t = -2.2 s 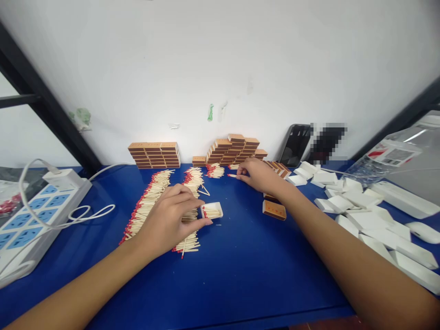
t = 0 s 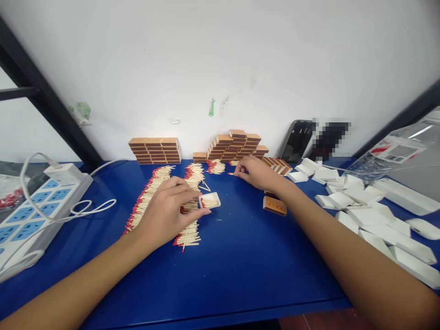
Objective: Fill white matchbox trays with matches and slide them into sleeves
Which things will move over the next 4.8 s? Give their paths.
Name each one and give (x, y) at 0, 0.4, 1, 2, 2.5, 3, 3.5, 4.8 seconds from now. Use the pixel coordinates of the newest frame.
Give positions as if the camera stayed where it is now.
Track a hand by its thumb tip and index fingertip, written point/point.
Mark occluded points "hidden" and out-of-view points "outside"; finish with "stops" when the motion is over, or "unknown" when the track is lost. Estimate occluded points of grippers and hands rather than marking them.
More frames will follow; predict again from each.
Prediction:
red-tipped match: (233, 174) (233, 174) (233, 174) (207, 195) hidden hidden hidden hidden
right hand: (237, 172)/(239, 176) (236, 173)/(239, 177) (234, 173)/(236, 176) (211, 195)/(213, 199) (234, 169)/(232, 167) (237, 167)/(236, 169) (237, 167)/(237, 171) (236, 168)/(234, 164)

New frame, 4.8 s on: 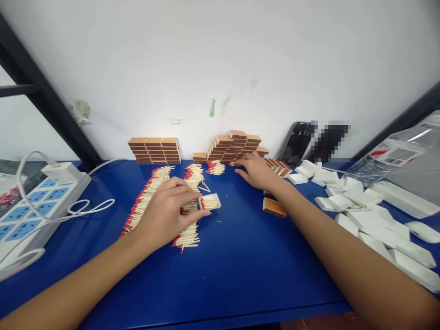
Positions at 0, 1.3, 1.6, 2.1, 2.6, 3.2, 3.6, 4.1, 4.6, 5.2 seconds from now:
red-tipped match: hidden (239, 172) (239, 172) (239, 173) (238, 174) (207, 197) hidden hidden hidden hidden
right hand: (236, 169)/(234, 165) (208, 200)/(211, 206) (214, 189)/(216, 192) (240, 171)/(237, 171) (238, 171)/(240, 175) (208, 198)/(211, 201) (236, 169)/(232, 167) (236, 169)/(235, 168) (224, 177)/(228, 182) (235, 169)/(232, 167)

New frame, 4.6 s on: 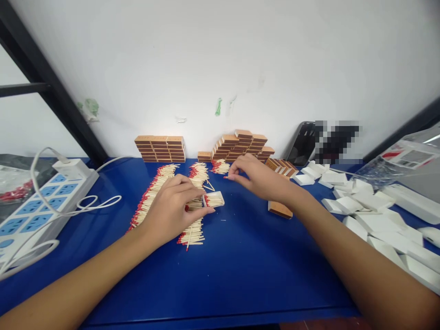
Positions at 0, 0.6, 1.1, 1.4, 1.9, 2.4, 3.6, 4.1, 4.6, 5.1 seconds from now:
red-tipped match: hidden hidden (243, 170) (240, 172) (230, 188) (231, 191) stops
right hand: (230, 176)/(233, 181) (240, 168)/(237, 166) (244, 168)/(243, 171) (241, 169)/(243, 175) (231, 184)/(234, 189) (233, 190)/(235, 193) (243, 167)/(239, 165) (241, 169)/(238, 165) (234, 176)/(236, 181) (230, 190)/(233, 193)

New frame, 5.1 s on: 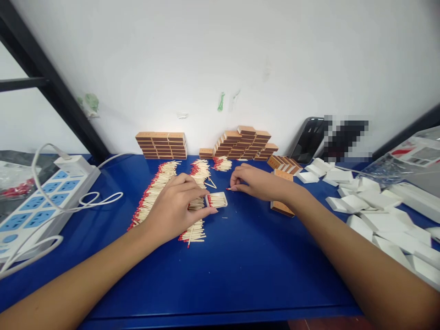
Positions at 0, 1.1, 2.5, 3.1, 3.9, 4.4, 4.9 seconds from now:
red-tipped match: (232, 189) (216, 194) hidden hidden hidden hidden hidden
right hand: (232, 187)/(234, 190) (220, 195)/(221, 194) (221, 193)/(222, 197) (229, 198)/(234, 199) (248, 163)/(243, 163) (246, 163)/(247, 166) (243, 168)/(246, 173)

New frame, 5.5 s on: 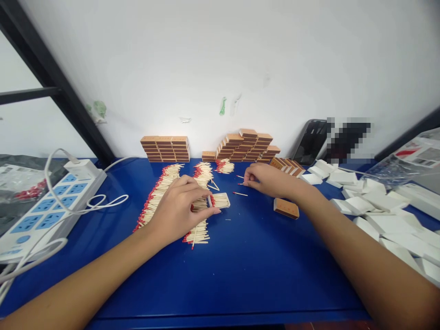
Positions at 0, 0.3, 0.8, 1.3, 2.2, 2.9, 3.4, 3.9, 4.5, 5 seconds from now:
white matchbox tray: (219, 201) (219, 201) (219, 201) (220, 203) (223, 211) (220, 203) (223, 206) stops
few red-tipped matches: (241, 185) (240, 195) (236, 198) (220, 197) hidden hidden hidden hidden hidden hidden
red-tipped match: hidden hidden hidden hidden hidden hidden hidden (213, 181) (225, 186) (226, 189)
left hand: (221, 211)/(214, 198) (220, 212)/(213, 198) (220, 211)/(214, 197) (221, 212)/(215, 198) (224, 222)/(219, 207) (221, 213)/(215, 199) (223, 216)/(217, 200) (224, 220)/(220, 204) stops
right hand: (245, 183)/(247, 185) (241, 190)/(245, 194) (238, 196)/(243, 200) (225, 189)/(229, 194) (214, 185)/(219, 189) (224, 188)/(229, 194) (221, 184)/(224, 186) (220, 178)/(222, 184) (230, 183)/(229, 187) (234, 189)/(239, 193)

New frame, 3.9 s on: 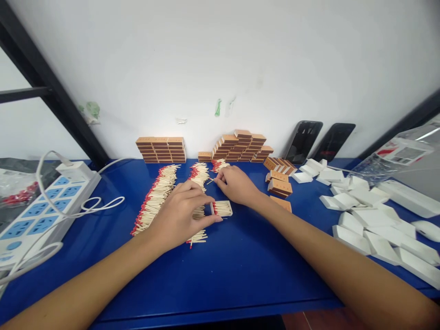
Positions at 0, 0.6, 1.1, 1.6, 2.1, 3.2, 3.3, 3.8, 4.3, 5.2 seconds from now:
white matchbox tray: (221, 209) (222, 209) (221, 208) (221, 207) (219, 204) (214, 192) (215, 192) (214, 190) (215, 193) (216, 197)
red-tipped match: (210, 182) (222, 186) (223, 188) (224, 189) (222, 186) (212, 189) hidden hidden hidden hidden
left hand: (222, 219)/(218, 203) (222, 220)/(217, 204) (221, 218)/(216, 202) (221, 218)/(216, 202) (220, 214)/(214, 199) (215, 201)/(208, 189) (215, 201)/(209, 189) (214, 199)/(207, 188) (215, 202)/(209, 189) (217, 206)/(210, 193)
right hand: (217, 178)/(219, 184) (227, 182)/(226, 186) (231, 188)/(236, 193) (230, 190)/(226, 190) (225, 185)/(226, 187) (212, 185)/(215, 185) (214, 183)/(215, 184) (213, 181)/(216, 186) (211, 187)/(215, 187) (231, 175)/(231, 178)

